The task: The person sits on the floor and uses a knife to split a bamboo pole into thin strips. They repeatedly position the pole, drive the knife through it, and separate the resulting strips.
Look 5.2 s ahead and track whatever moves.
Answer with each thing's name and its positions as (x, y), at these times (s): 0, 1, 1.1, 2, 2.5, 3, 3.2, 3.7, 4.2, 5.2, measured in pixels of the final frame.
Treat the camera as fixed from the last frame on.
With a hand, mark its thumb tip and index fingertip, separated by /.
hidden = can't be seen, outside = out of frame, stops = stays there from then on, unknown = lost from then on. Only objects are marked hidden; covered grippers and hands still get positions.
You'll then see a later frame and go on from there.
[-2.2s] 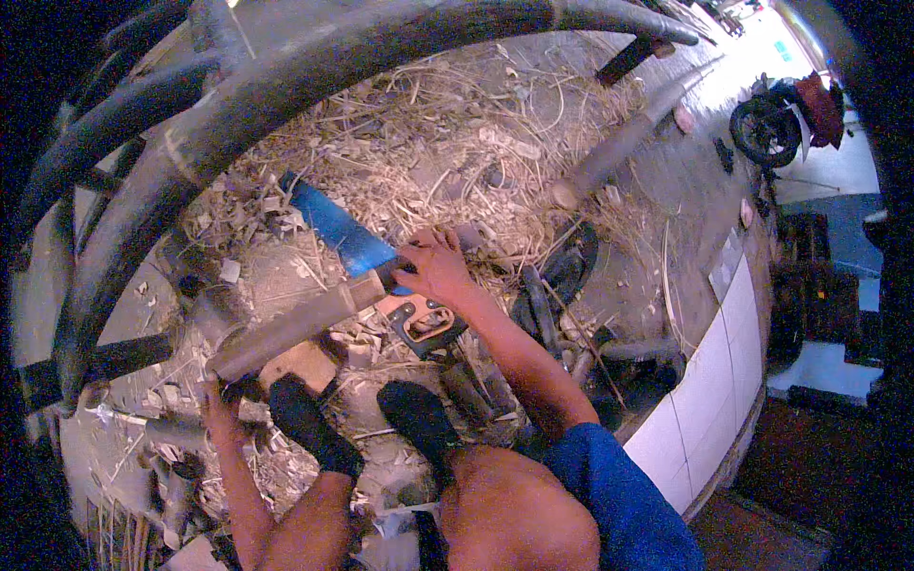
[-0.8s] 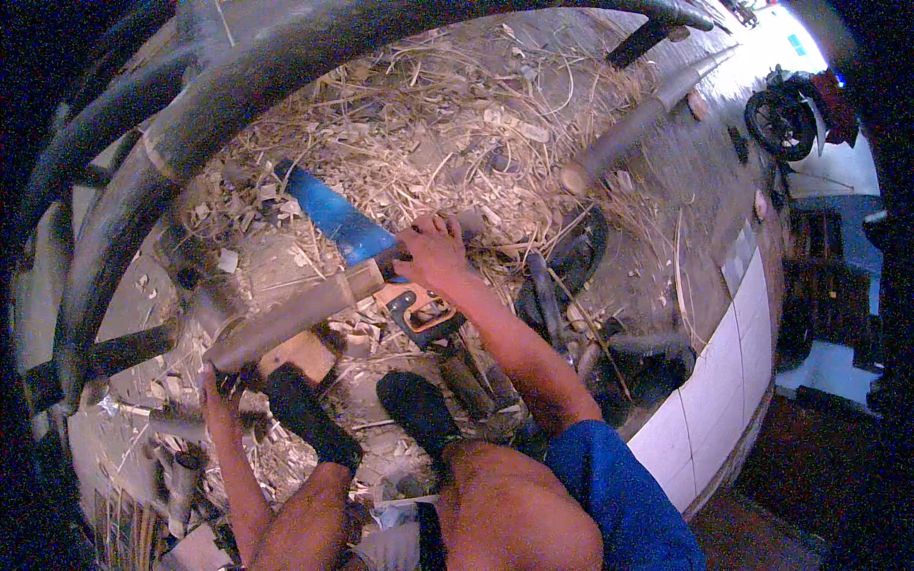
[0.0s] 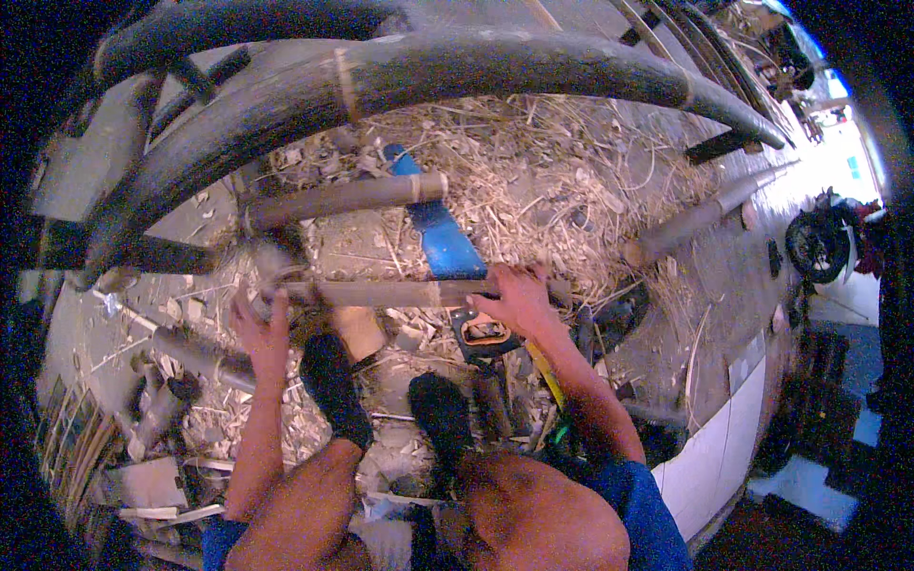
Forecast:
long split bamboo slat: (414, 294) (305, 347) (299, 344) (252, 350) (229, 322) (232, 322) (249, 310) (237, 297) (382, 254) (409, 275)
blue hand saw with orange handle: (448, 247) (448, 247) (448, 247) (448, 247) (448, 247) (448, 247) (448, 247) (448, 247) (455, 257) (467, 299)
flat wooden block: (354, 333) (354, 333) (354, 333) (354, 333) (354, 333) (337, 336) (335, 337) (527, 295) (580, 300) (580, 300)
thick notched bamboo stub: (269, 240) (269, 240) (269, 240) (269, 240) (287, 222) (343, 263) stops
left hand: (278, 292)/(251, 286) (334, 343)/(311, 337) (312, 342)/(291, 342) (248, 374)/(257, 379) (226, 358)/(236, 362) (226, 340)/(236, 355) (238, 330)/(240, 332) (218, 324)/(211, 316) (388, 265)/(366, 259) (419, 276)/(400, 273)
right hand: (470, 301)/(492, 278) (344, 307)/(348, 266) (347, 251)/(356, 210) (309, 257)/(318, 215) (312, 279)/(302, 224) (363, 381)/(327, 349) (369, 392)/(333, 352) (502, 336)/(534, 292) (483, 357)/(479, 329) (541, 409)/(551, 363)

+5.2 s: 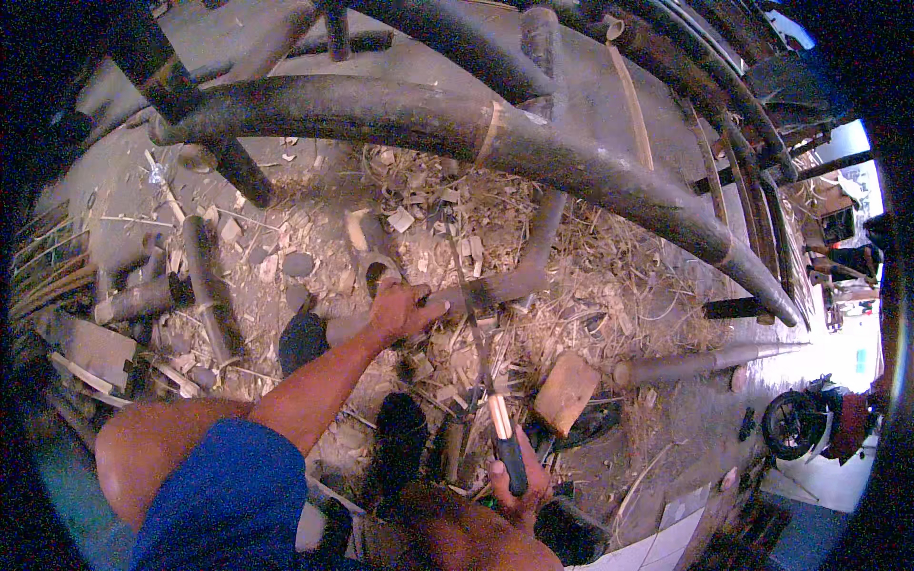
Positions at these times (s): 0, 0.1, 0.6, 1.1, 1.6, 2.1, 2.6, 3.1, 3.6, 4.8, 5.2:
blue hand saw with orange handle: (478, 347) (474, 344) (454, 332) (453, 319) (467, 361) (469, 371) (473, 374) (475, 375) (479, 378) (457, 324) (483, 389)
left hand: (442, 311)/(424, 300) (440, 309)/(427, 298) (442, 309)/(427, 293) (441, 311)/(426, 294) (428, 300)/(426, 303) (433, 298)/(425, 301) (429, 297)/(423, 301) stops
right hand: (498, 463)/(522, 430) (490, 460)/(511, 427) (468, 426)/(489, 394) (463, 416)/(480, 386) (469, 439)/(490, 405) (474, 455)/(494, 422) (487, 462)/(504, 427) (490, 468)/(507, 436) (483, 469)/(502, 429) (479, 430)/(491, 400) (499, 471)/(516, 439)

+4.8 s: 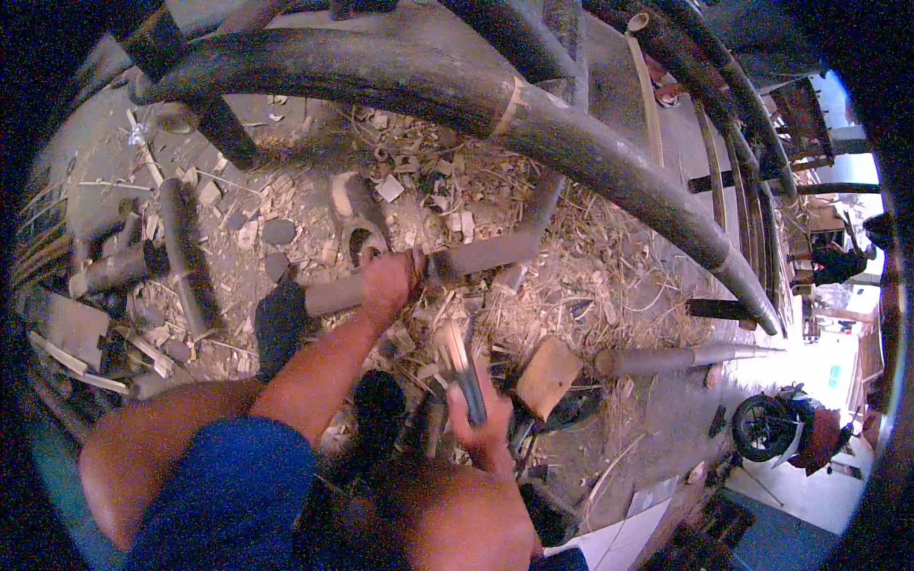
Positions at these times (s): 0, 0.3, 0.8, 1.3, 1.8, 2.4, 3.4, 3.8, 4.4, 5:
long split bamboo slat: (418, 273) (417, 270) (416, 271) (418, 267) (416, 267) (413, 265) (368, 272) (357, 270) (318, 235) (157, 179)
blue hand saw with orange handle: (443, 297) (466, 365) (457, 342) (448, 314) (441, 287) (459, 330) (440, 260) (603, 401) (593, 416) (585, 424)
left hand: (411, 262)/(405, 269) (412, 262)/(406, 267) (411, 263)/(407, 266) (414, 258)/(407, 262) (411, 257)/(402, 265) (412, 250)/(403, 259) (409, 253)/(400, 255) (422, 260)/(398, 248) (372, 189)/(362, 173) (104, 119)/(121, 93)
right hand: (461, 408)/(475, 377) (480, 451)/(498, 419) (479, 429)/(491, 400) (462, 416)/(478, 385) (454, 391)/(472, 358) (468, 432)/(489, 397) (452, 353)/(470, 325) (563, 470)/(584, 460) (530, 408)/(562, 407) (516, 364)/(562, 363)

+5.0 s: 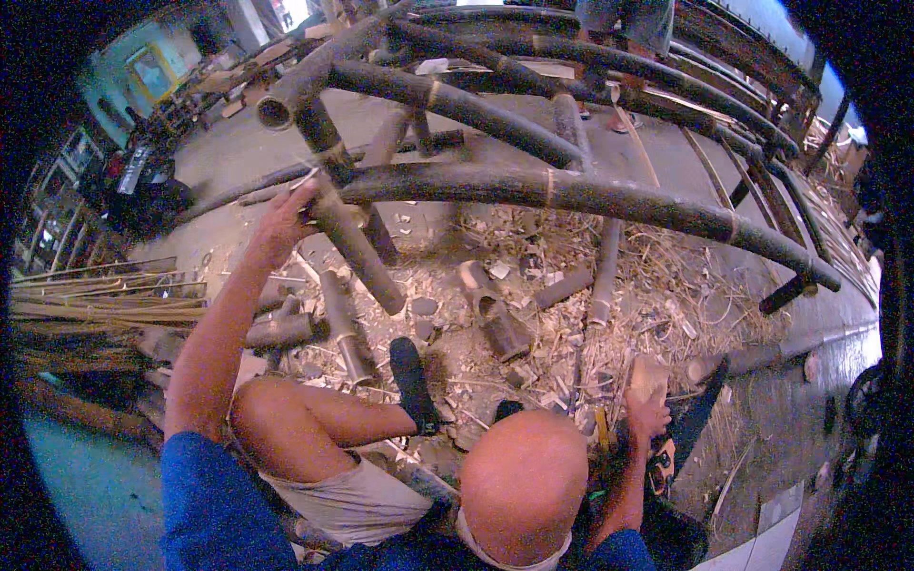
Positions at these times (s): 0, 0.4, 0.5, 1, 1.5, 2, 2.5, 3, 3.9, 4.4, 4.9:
long split bamboo slat: (354, 246) (309, 288) (302, 298) (309, 361) (341, 337) (370, 337) (387, 316) (391, 319) (399, 329) stops
flat wooden block: (647, 383) (491, 372) (462, 375) (455, 349) stops
long knife with dark handle: hidden (636, 441) (636, 441) (636, 441) (633, 448) (560, 405) (480, 356) (453, 314) (454, 315) (450, 320) (459, 336)
left hand: (318, 199)/(321, 189) (261, 288)/(238, 259) (258, 298)/(234, 270) (248, 350)/(256, 341) (273, 384)/(279, 374) (317, 329)/(304, 320) (331, 289)/(310, 277) (325, 277)/(306, 277) (328, 287)/(324, 291) (327, 290)/(326, 294) (325, 287)/(331, 288)
right hand: (621, 394)/(660, 385) (500, 384)/(521, 368) (476, 397)/(486, 363) (538, 455)/(555, 432) (608, 476)/(631, 469) (582, 495)/(601, 486) (499, 407)/(510, 398) (482, 377)/(494, 372) (485, 378)/(499, 374) (484, 376)/(496, 373) (485, 389)/(500, 382)

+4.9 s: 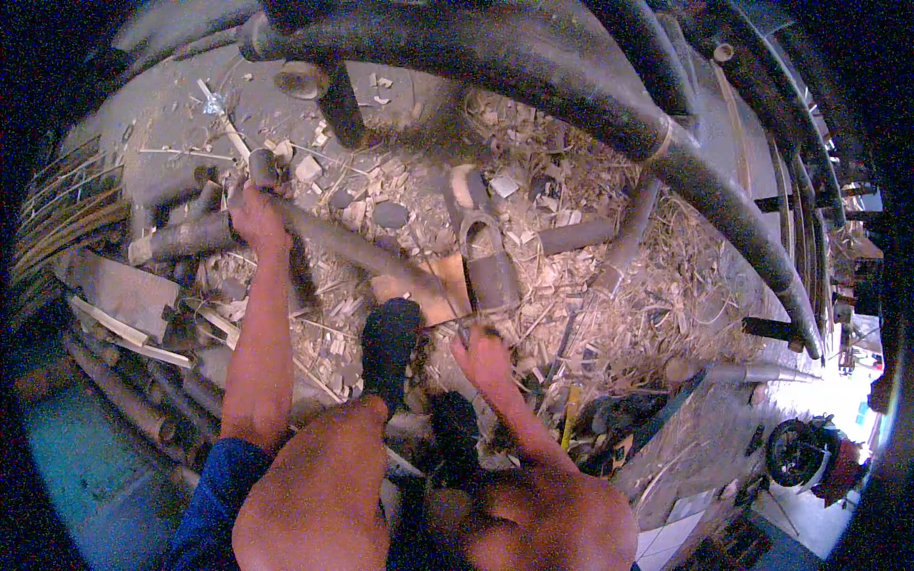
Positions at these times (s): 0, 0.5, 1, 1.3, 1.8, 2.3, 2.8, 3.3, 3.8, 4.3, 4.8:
long split bamboo slat: (346, 244) (344, 251) (344, 253) (341, 249) (342, 251) (343, 252) (258, 215) (262, 254) (272, 277) stops
long knife with dark handle: (440, 285) (436, 270) (446, 284) (449, 284) (449, 291) (452, 291) (415, 220) (275, 178) (240, 210) (226, 219) (242, 206)
left hand: (252, 180)/(261, 180) (244, 188)/(257, 189) (243, 199)/(253, 201) (225, 197)/(249, 191) (224, 203)/(251, 191) (226, 199)/(252, 185) (224, 170)/(218, 163) (247, 246)/(250, 217) (266, 276)/(274, 245) (263, 281)/(269, 244) (271, 275)/(273, 240)
right hand: (455, 341)/(473, 333) (457, 340)/(475, 325) (457, 346)/(474, 337) (466, 346)/(480, 349) (458, 349)/(475, 345) (462, 352)/(476, 345) (441, 318)/(452, 318) (344, 305)/(375, 274) (297, 318)/(311, 283) (307, 323)/(313, 286) (298, 317)/(315, 281)

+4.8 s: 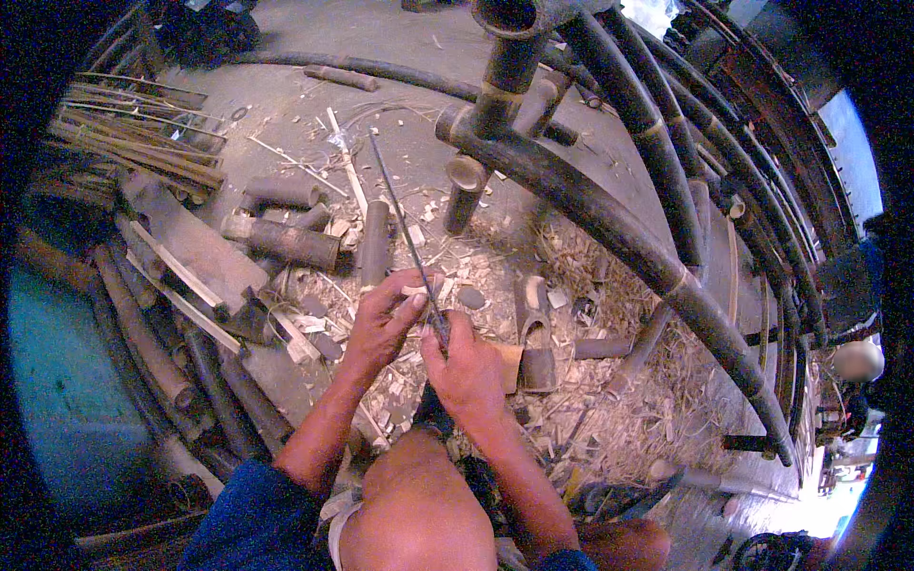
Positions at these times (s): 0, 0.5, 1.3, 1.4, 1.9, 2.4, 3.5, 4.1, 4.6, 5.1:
long split bamboo slat: (417, 303) (427, 293) (395, 279) (395, 279) (399, 281) (406, 292) (377, 319) (446, 322) (461, 328) (477, 343)
long knife with dark handle: (411, 243) (424, 235) (410, 266) (421, 248) (416, 250) (415, 297) (478, 349) (497, 386) (500, 381) (489, 333)
left hand: (422, 301)/(427, 277) (425, 315)/(423, 300) (396, 109)/(384, 88) (422, 76)/(410, 52) (442, 117)/(417, 100) (404, 216)/(404, 208) (340, 253)/(322, 237) (379, 262)/(396, 260) (388, 277)/(412, 295) (429, 315)/(427, 312)
right hand: (429, 338)/(449, 319) (438, 343)/(459, 329) (435, 346)/(461, 333) (451, 349)/(476, 331) (440, 328)/(468, 318) (430, 345)/(444, 342) (459, 407)/(462, 420) (479, 431)/(491, 432) (481, 423)/(489, 425) (481, 404)/(492, 400)

